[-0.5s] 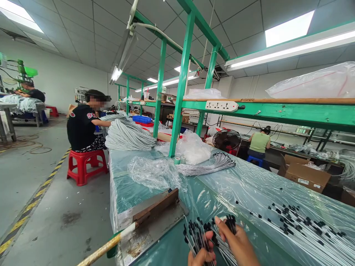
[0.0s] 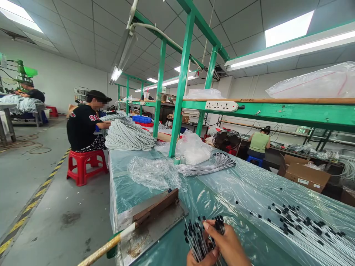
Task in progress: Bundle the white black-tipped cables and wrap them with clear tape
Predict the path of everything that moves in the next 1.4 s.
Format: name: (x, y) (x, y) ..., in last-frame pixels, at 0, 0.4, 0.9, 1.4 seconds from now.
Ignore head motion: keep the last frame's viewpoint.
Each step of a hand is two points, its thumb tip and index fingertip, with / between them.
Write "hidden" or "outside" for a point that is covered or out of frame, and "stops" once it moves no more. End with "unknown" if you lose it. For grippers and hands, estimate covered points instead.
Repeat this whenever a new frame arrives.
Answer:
right hand: (206, 221)/(204, 223) (215, 226)/(215, 231) (204, 236)/(207, 243) (212, 219)/(224, 239)

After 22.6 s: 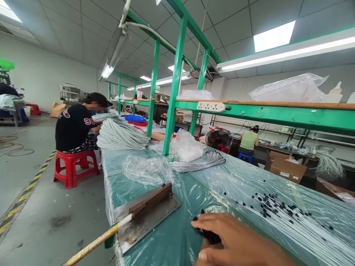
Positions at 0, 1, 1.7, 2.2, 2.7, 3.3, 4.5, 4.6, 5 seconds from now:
bundle of white black-tipped cables: (210, 238) (199, 254) (190, 246) (210, 227) (216, 228) (222, 229) (218, 227) (218, 227) (220, 231)
small bunch of white black-tipped cables: hidden (235, 246) (226, 229) (221, 217) hidden hidden hidden hidden hidden
left hand: (212, 224)/(217, 221) (200, 231)/(200, 232) (203, 238)/(200, 237) (228, 230)/(225, 232) (228, 226)/(229, 226) (239, 231)/(231, 221) (242, 236)/(238, 226) (243, 240)/(240, 228) (232, 240)/(233, 216)
right hand: (207, 249)/(195, 219) (239, 263)/(232, 237) unknown

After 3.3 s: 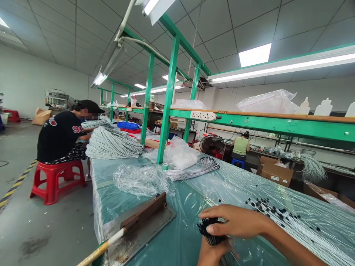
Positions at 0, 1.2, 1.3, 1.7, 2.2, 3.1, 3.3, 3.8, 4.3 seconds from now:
bundle of white black-tipped cables: (216, 238) (212, 236) (213, 236) (215, 240) (213, 240) (219, 239) (223, 236) (225, 234) (225, 234)
left hand: (233, 239)/(226, 229) (236, 243)/(232, 234) (237, 247)/(234, 236) (226, 249)/(227, 223) (223, 250)/(224, 222) (238, 245)/(235, 239) (239, 240)/(239, 244) (228, 211)/(227, 215) (221, 197)/(223, 199)
right hand: (211, 222)/(199, 213) (213, 222)/(203, 206) (212, 226)/(199, 217) (227, 222)/(228, 219) (230, 250)/(219, 243) (220, 232)/(206, 217) (220, 237)/(205, 208) (228, 220)/(221, 187) outside/(240, 241)

